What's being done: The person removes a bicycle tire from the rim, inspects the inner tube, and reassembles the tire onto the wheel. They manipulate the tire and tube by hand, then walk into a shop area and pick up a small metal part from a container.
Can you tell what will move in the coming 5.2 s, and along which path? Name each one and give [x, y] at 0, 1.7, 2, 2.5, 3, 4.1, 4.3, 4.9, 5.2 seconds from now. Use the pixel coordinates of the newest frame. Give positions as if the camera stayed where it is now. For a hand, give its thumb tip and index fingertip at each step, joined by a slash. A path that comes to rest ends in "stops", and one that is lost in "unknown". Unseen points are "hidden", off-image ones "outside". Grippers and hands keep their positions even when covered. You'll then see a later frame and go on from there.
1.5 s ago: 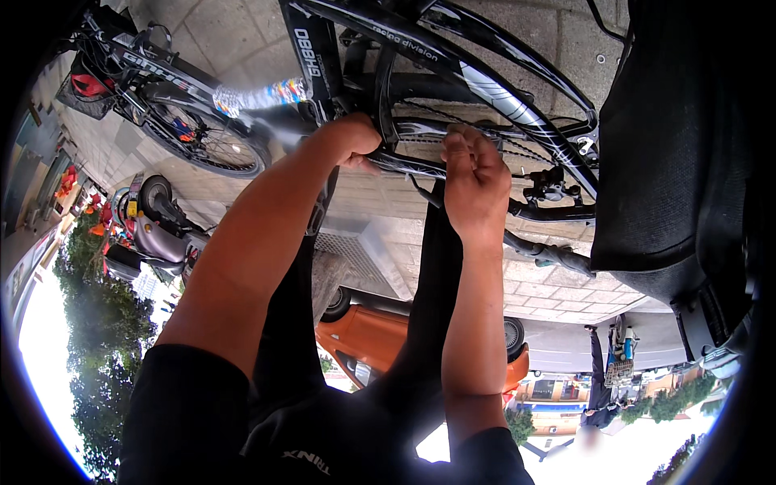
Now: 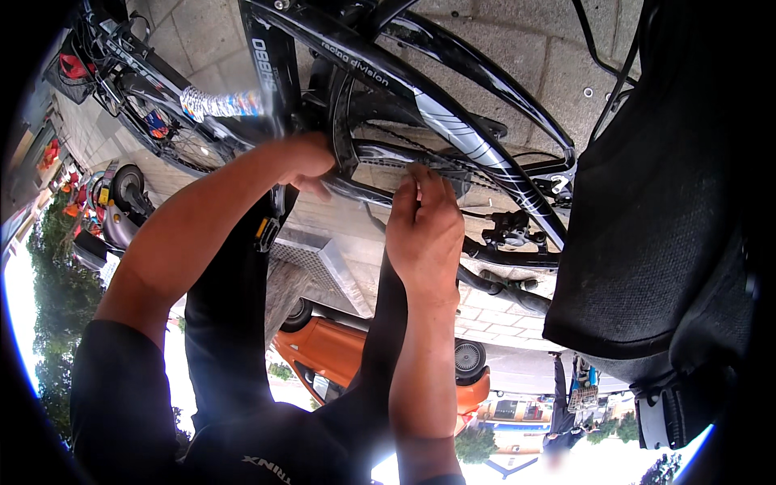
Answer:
left hand: [328, 169]/[329, 171] [339, 165]/[336, 173] [344, 165]/[340, 172] [347, 164]/[341, 172] [340, 162]/[339, 167] [338, 166]/[334, 168] [340, 163]/[344, 165] stops

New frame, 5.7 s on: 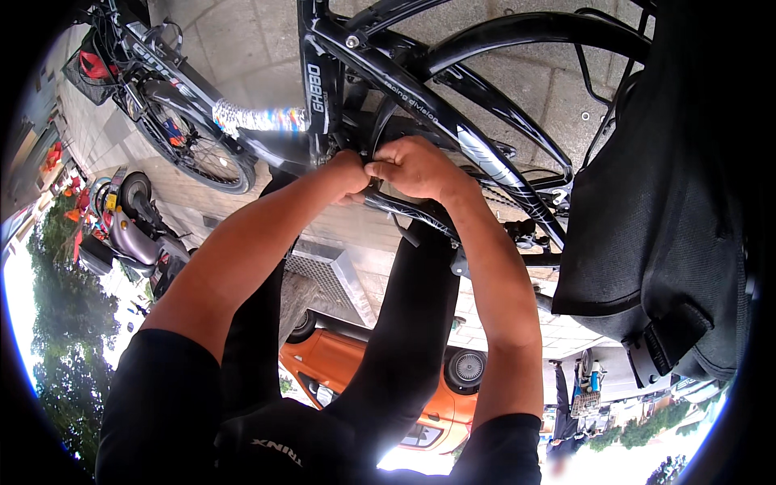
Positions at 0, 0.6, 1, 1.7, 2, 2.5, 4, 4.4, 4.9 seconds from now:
left hand: [366, 175]/[367, 177] [368, 175]/[369, 177] [368, 173]/[367, 175] [375, 179]/[372, 183] [368, 181]/[370, 184] [369, 178]/[371, 184] [200, 292]/[203, 289] [240, 333]/[245, 336] [243, 328]/[248, 321]
right hand: [374, 169]/[379, 170] [373, 169]/[386, 173] [373, 169]/[387, 172] [384, 167]/[386, 165] [434, 233]/[443, 221] [433, 225]/[437, 243] [393, 375]/[405, 364] [347, 349]/[361, 339] [163, 247]/[173, 239]

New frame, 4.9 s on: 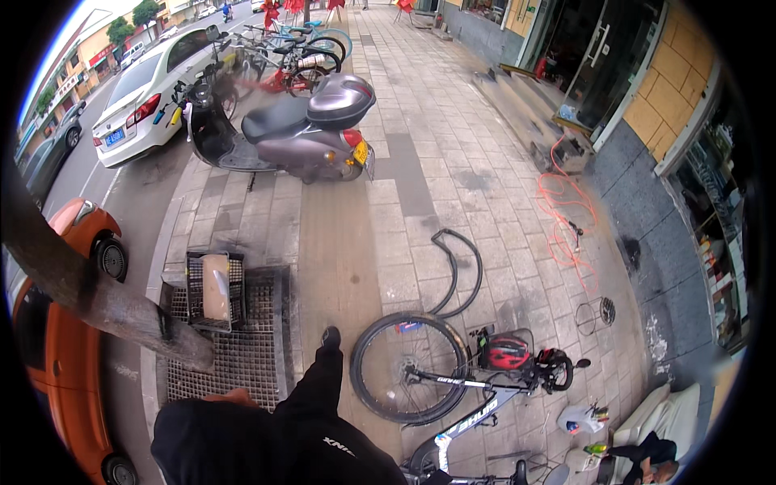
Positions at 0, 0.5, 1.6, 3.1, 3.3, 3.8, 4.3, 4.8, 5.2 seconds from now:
left hand: [255, 411]/[251, 404] [322, 233]/[316, 237] [393, 148]/[394, 154] [508, 77]/[505, 80] [507, 81]/[505, 81] [524, 70]/[523, 69] [578, 83]/[577, 85] [589, 89]/[588, 91] [595, 94]/[594, 96]
right hand: [406, 417]/[403, 418] [416, 317]/[414, 322] [492, 223]/[491, 227] [542, 126]/[541, 128] [555, 108]/[553, 110] [556, 107]/[555, 107] [569, 103]/[567, 104] [577, 95]/[576, 97] [574, 86]/[572, 88]

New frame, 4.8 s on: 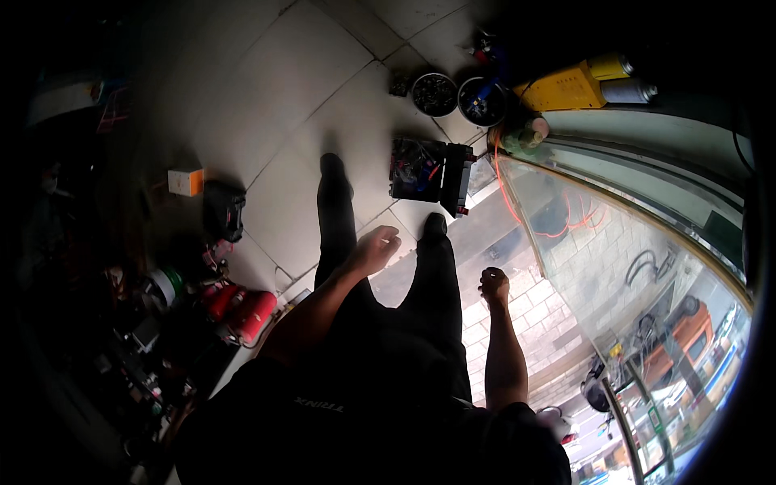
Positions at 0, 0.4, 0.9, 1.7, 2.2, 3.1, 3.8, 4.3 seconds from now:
left hand: [398, 242]/[396, 234] [298, 175]/[296, 173] [328, 136]/[332, 128] [310, 148]/[316, 146] [315, 156]/[324, 155] [315, 156]/[321, 164] [304, 169]/[312, 175] [319, 162]/[322, 164]
right hand: [484, 272]/[484, 269] [422, 286]/[425, 285] [377, 201]/[385, 202] [357, 114]/[368, 118] [384, 88]/[401, 86] [380, 96]/[395, 102] [372, 88]/[390, 90] [395, 94]/[393, 100]

